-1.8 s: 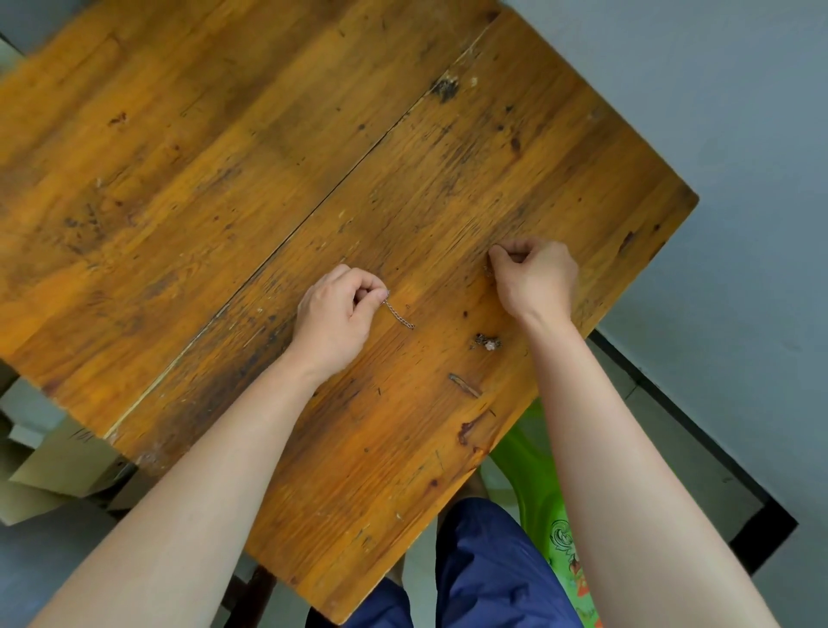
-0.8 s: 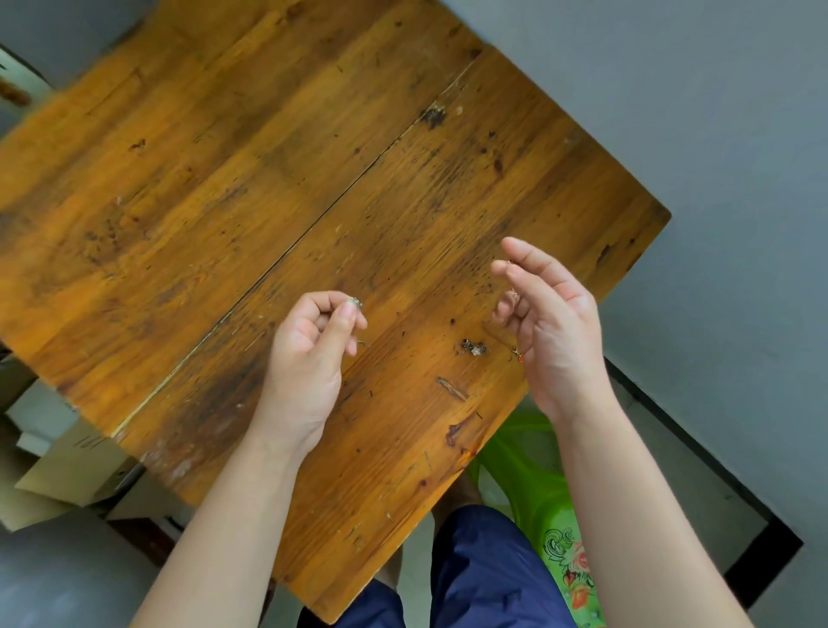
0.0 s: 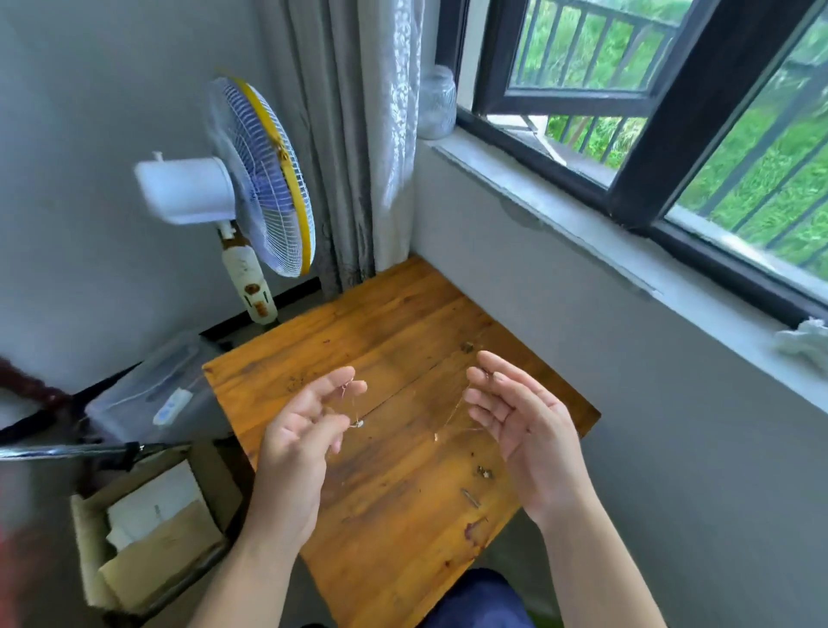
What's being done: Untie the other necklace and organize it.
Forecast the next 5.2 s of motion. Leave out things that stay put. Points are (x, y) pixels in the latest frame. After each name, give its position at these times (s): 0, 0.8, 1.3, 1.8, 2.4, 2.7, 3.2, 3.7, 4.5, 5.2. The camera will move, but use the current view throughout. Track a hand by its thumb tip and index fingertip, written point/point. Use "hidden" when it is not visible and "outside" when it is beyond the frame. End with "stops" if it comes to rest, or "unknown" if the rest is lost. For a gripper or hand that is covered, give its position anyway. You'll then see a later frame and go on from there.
thin necklace with silver pendant: (353, 407) outside hidden hidden hidden hidden hidden hidden hidden hidden
thin necklace with gold pendant: (449, 418) outside hidden hidden hidden hidden hidden hidden hidden hidden
left hand: (341, 417)/(356, 378) outside unknown
right hand: (499, 376)/(477, 357) outside unknown

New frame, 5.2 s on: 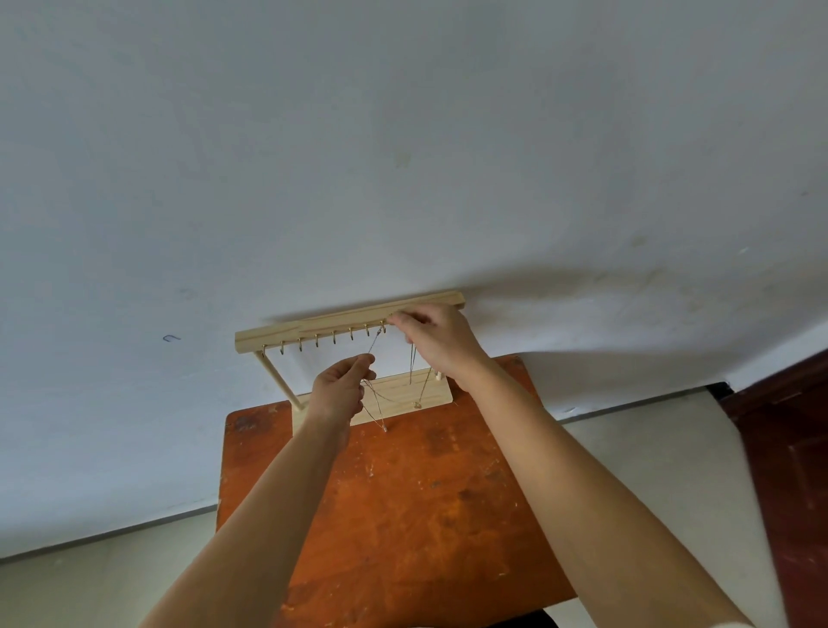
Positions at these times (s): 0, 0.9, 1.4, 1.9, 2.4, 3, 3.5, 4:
thin necklace with silver pendant: (375, 408) (362, 412) (328, 428) (355, 424) (359, 408) (360, 395) (369, 395) (373, 392)
thin necklace with gold pendant: (420, 378) (387, 339) (386, 366) stops
left hand: (368, 356)/(374, 358) (359, 358)/(357, 352) (326, 382)/(341, 371) (319, 389)/(326, 384) (323, 377)/(324, 371) (325, 341)/(325, 324) (343, 328)/(343, 314) (349, 327)/(351, 323)
right hand: (396, 312)/(391, 328) (401, 351)/(398, 353) (388, 413)/(384, 378) (409, 414)/(391, 425) (426, 406)/(411, 424) (405, 454)/(403, 451) (403, 461)/(398, 461) (400, 452)/(399, 452)

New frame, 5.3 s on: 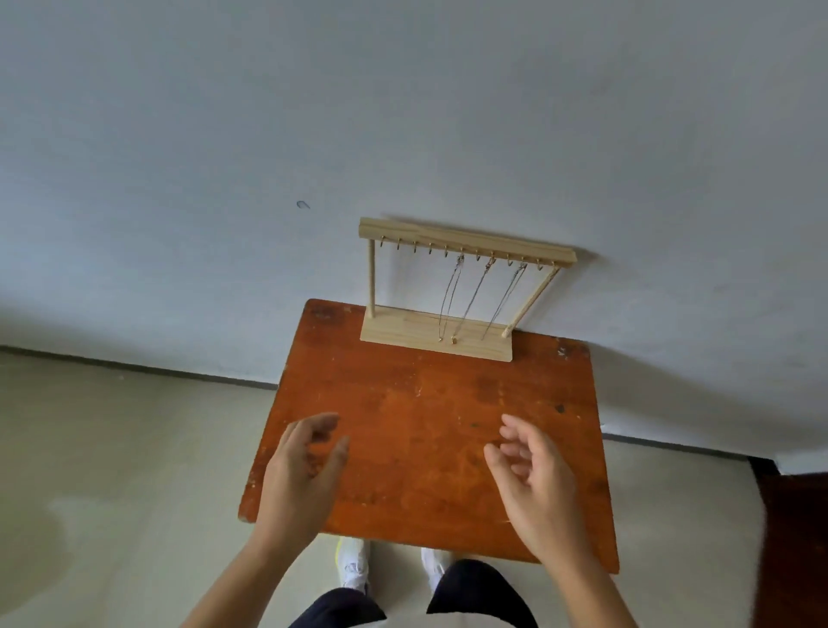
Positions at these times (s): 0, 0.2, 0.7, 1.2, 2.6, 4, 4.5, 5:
left hand: (345, 439)/(339, 419) (266, 445)/(261, 428) outside outside unknown
right hand: (489, 446)/(499, 415) (446, 421)/(452, 379) (153, 622)/(137, 573) outside unknown

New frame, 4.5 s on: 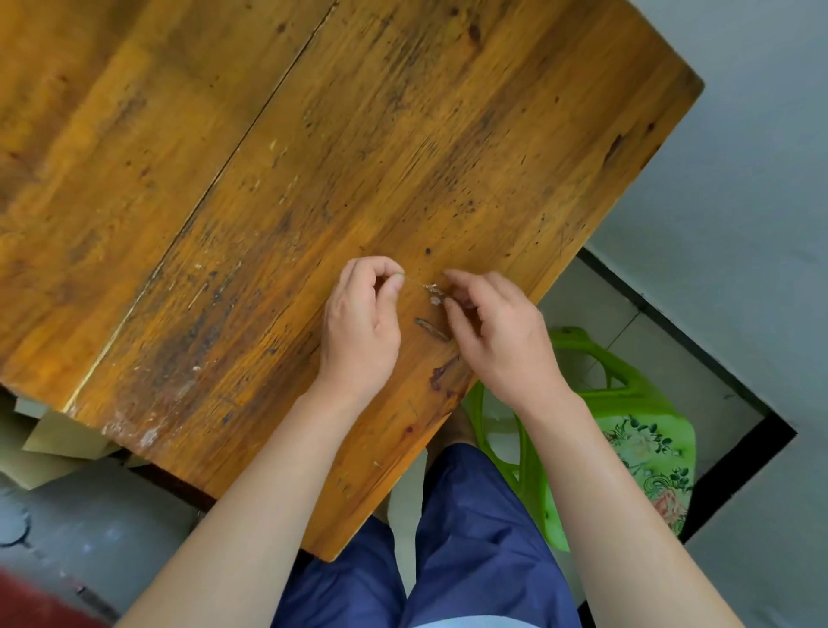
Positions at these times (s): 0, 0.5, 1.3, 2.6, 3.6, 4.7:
tangled chain necklace: (431, 290) (415, 280) (397, 327) (372, 332) (382, 345) (280, 292)
left hand: (388, 278)/(396, 274) (362, 281)/(369, 267) (369, 307)/(370, 287) (349, 324)/(340, 287) (341, 334)/(347, 327) (243, 300)/(240, 287)
right hand: (450, 301)/(448, 271) (453, 272)/(442, 260) (451, 301)/(450, 277) (420, 354)/(405, 347) (429, 350)/(431, 319) (335, 289)/(357, 297)

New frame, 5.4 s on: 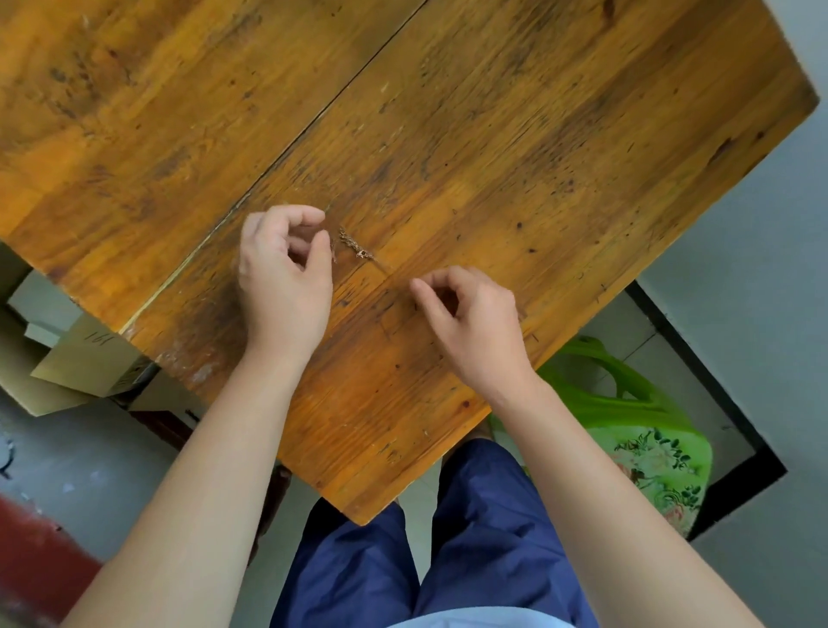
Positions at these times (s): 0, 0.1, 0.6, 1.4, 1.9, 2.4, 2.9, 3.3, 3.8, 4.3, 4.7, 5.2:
tangled chain necklace: (360, 250) (366, 253) (371, 259) (385, 267) (406, 297) (408, 310) (396, 302) (389, 303) (372, 324) (368, 316) (397, 264) (432, 264)
left hand: (321, 234)/(321, 214) (338, 264)/(339, 252) (385, 294)/(395, 296) (413, 295)/(414, 297) (402, 292)/(408, 281) (380, 266)/(393, 267) (359, 256)/(362, 251) (350, 260)/(344, 250) (330, 299)/(322, 284) (328, 294)/(315, 274) (349, 267)/(338, 239) (385, 277)/(433, 238)
right hand: (416, 281)/(420, 288) (421, 288)/(416, 295) (431, 291)/(428, 312) (435, 306)/(429, 331) (427, 352)/(425, 354) (441, 352)/(431, 344) (447, 351)/(442, 345) (447, 351)/(449, 345) (414, 334)/(408, 321) (388, 293)/(393, 298) (450, 255)/(450, 235) (451, 258)/(454, 234)

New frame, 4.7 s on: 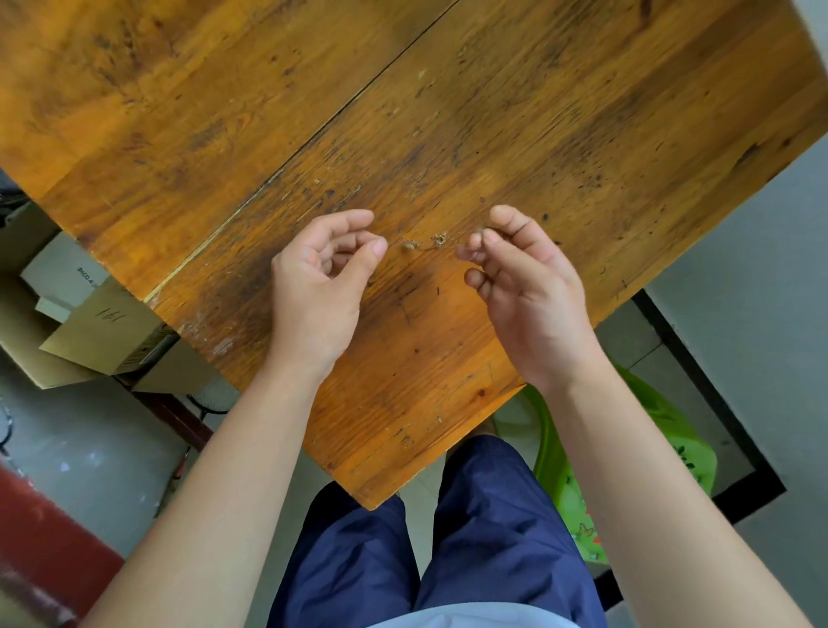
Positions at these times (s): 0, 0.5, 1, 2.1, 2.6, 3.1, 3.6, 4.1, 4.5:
tangled chain necklace: (430, 242) (465, 243) (493, 244) (452, 255) (450, 239) (414, 217) (405, 224) (396, 193) (399, 206)
left hand: (380, 244)/(372, 215) (415, 256)/(464, 220) (466, 230)/(472, 229) (447, 219)/(452, 255) (446, 218)/(442, 237) (387, 196)/(388, 193) (374, 198)/(372, 197) (360, 176)/(369, 182) (361, 181)/(371, 182)
right hand: (484, 235)/(485, 215) (485, 238)/(490, 214) (502, 233)/(509, 208) (479, 236)/(489, 238) (484, 218)/(480, 229) (437, 178)/(434, 183) (459, 230)/(464, 229) (472, 219)/(467, 223) (483, 226)/(471, 234)

